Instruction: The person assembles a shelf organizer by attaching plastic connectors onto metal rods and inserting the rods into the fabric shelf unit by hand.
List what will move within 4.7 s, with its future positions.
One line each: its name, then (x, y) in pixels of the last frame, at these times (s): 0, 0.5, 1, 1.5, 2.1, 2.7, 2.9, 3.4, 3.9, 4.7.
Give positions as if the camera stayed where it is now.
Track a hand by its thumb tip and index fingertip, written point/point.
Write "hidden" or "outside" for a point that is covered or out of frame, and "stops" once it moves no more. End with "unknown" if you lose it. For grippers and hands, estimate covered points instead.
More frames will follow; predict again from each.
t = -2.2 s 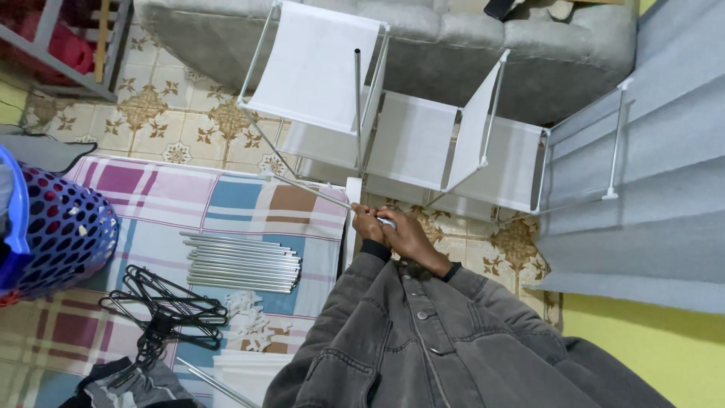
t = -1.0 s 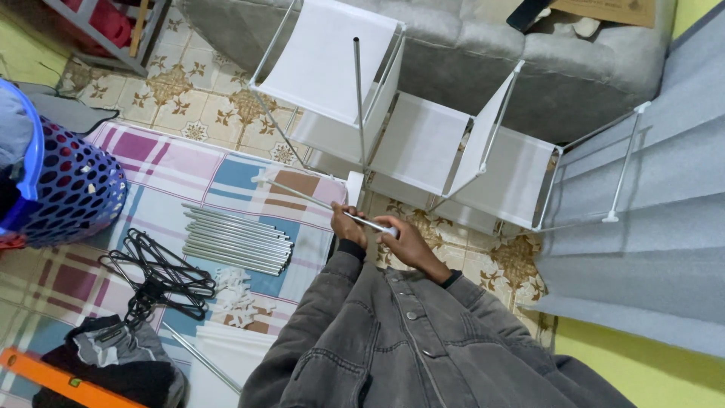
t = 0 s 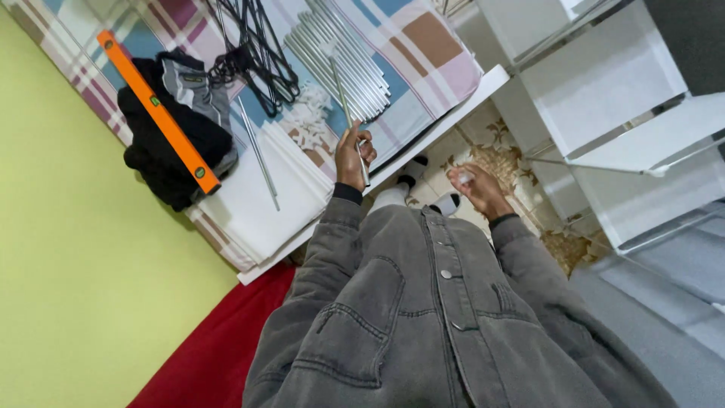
silver metal rod: (349, 120) (339, 122) (347, 120) (429, 155) (443, 164) (406, 103) (439, 100) (413, 106) (416, 108) (325, 54)
white plastic connector: (464, 178) (413, 106) (400, 107) stops
white plastic connector: (330, 51) (337, 37) (346, 45) (503, 137) (521, 215) (464, 186) (460, 187) (448, 182) (444, 187) (452, 211)
left hand: (353, 125)/(361, 121) (337, 130)/(345, 125) (347, 121)/(347, 110) (423, 148)/(436, 156) (434, 137)/(438, 157) (434, 140)/(438, 151) (441, 143)/(457, 156) (420, 133)/(434, 146) (422, 134)/(434, 147) (333, 87)/(347, 103)
right hand: (468, 163)/(461, 164) (414, 84)/(412, 89) (426, 120)/(427, 122) (506, 168)/(498, 167) (530, 208)/(509, 198) (451, 173)/(444, 171) (443, 169)/(442, 163) (433, 174)/(439, 151) (431, 178)/(436, 151) (458, 190)/(458, 183)

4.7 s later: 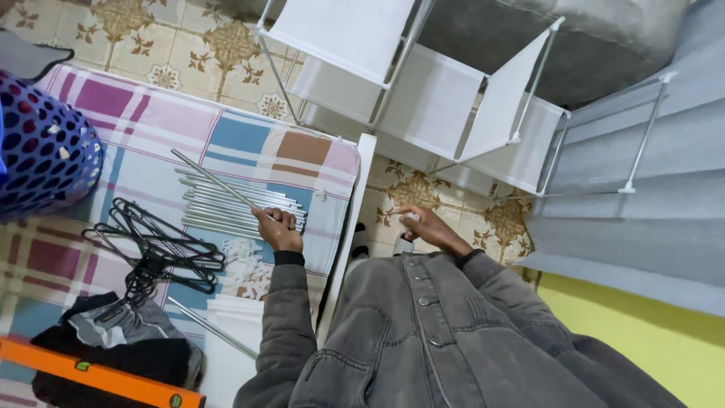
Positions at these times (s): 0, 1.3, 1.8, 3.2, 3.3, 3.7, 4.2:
silver metal rod: (229, 190) (204, 224) (241, 200) (412, 207) (406, 198) (423, 172) (487, 162)
white plastic connector: (408, 235) (255, 178) (268, 218) stops
left hand: (252, 211)/(271, 215) (220, 263)/(238, 265) (232, 255)/(254, 266) (397, 228)/(399, 219) (399, 218)/(399, 209) (434, 186)/(436, 174) (498, 165)/(503, 150)
right hand: (402, 218)/(398, 213) (259, 181)/(259, 177) (341, 194)/(340, 196) (454, 197)/(462, 182) (442, 196)/(445, 183) (428, 186)/(431, 177) (453, 181)/(455, 172)

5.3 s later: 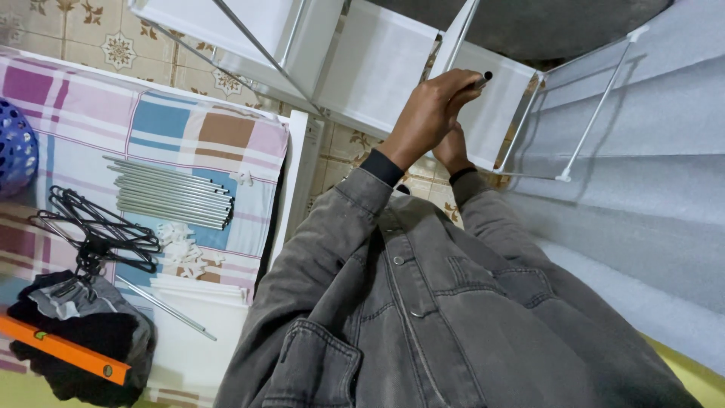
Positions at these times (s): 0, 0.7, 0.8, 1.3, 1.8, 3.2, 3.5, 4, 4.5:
silver metal rod: (467, 96) (456, 94) (455, 95) (442, 96) stops
silver metal rod: hidden hidden hidden hidden hidden (199, 205) (195, 217) (265, 170) (359, 201)
left hand: (473, 94)/(478, 75) (450, 106)/(450, 91) (425, 136)/(421, 108) (324, 188)/(325, 184) (337, 205)/(331, 194) (227, 206)/(228, 209) (234, 215)/(235, 219) (263, 225)/(261, 221) (305, 198)/(311, 195)
right hand: (426, 129)/(427, 119) (422, 124)/(423, 110) (423, 132)/(433, 115) (417, 165)/(419, 154) (363, 192)/(361, 184) (294, 221)/(297, 215) (297, 215)/(301, 209) (299, 208)/(300, 190) (330, 203)/(329, 193)

